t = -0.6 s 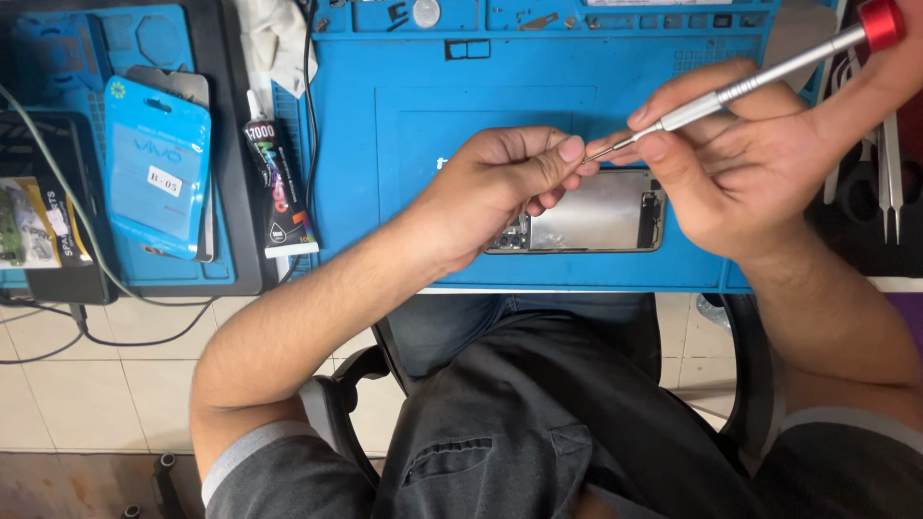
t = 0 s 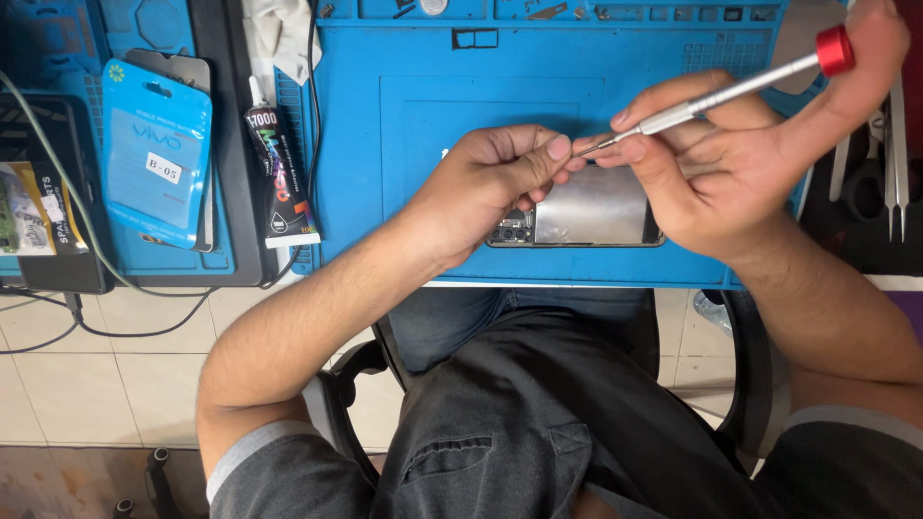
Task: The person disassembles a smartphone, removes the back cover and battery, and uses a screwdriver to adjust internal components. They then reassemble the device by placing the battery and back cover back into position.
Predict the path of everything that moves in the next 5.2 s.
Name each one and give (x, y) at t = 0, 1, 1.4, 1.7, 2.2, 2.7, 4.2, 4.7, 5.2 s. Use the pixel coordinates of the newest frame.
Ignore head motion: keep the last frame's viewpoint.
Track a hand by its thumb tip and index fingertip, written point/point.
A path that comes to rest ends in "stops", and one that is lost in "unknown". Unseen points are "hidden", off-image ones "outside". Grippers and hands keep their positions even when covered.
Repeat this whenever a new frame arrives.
silver precision screwdriver with red cap: (717, 98) (529, 124) (517, 121) (509, 139) (508, 167) (509, 183) (529, 279) stops
left hand: (562, 145)/(583, 168) (488, 226)/(511, 186) (514, 241)/(527, 201) (514, 241)/(530, 201) (511, 243)/(530, 204) (510, 243)/(528, 205) (488, 217)/(492, 195) (485, 209)/(481, 177) (493, 232)/(482, 179)
right hand: (633, 134)/(846, 63) (561, 155)/(616, 48) (553, 167)/(596, 68) (551, 181)/(576, 108) (542, 196)/(562, 153) (551, 229)/(547, 211) unknown

